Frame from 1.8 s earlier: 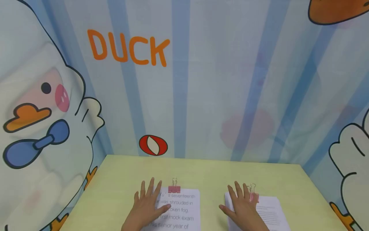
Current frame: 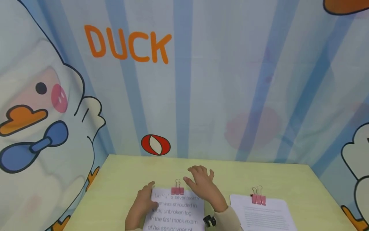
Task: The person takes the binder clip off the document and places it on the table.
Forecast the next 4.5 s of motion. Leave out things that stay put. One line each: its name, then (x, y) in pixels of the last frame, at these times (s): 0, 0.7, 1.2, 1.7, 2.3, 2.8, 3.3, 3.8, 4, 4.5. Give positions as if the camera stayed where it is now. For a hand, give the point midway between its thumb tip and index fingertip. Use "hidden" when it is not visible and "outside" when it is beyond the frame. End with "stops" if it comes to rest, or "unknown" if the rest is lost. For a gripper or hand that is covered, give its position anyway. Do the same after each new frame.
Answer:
pink binder clip: (178, 191) (178, 191) (178, 191) (176, 190) (176, 189) (176, 189) (175, 189) (175, 185) (176, 183) (179, 186)
right hand: (186, 169) (183, 172) (179, 179) (177, 180) (176, 180) (173, 177) (174, 176) (178, 171) (180, 170) (181, 166)

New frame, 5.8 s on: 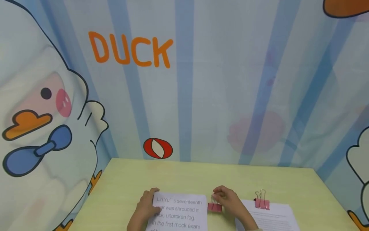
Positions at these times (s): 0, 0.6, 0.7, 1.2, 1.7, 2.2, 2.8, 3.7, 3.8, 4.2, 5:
left hand: (161, 193) (161, 193) (161, 193) (161, 193) (159, 189) (162, 180) (195, 176) (226, 185) (229, 186) (238, 200) (241, 217)
right hand: (210, 188) (210, 191) (210, 191) (211, 191) (215, 187) (231, 183) (249, 177) (257, 181) (257, 181) (257, 184) (256, 188)

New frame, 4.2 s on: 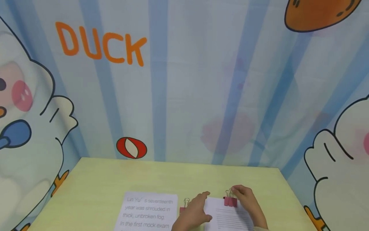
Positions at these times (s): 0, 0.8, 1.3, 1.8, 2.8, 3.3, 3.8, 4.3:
pink binder clip: (231, 201) (230, 201) (230, 200) (230, 200) (231, 191) (237, 194) (248, 196) (258, 203)
left hand: (208, 198) (210, 214) stops
right hand: (228, 182) (226, 186) (225, 182) (224, 180) (232, 173) (233, 174) (242, 179) (252, 184)

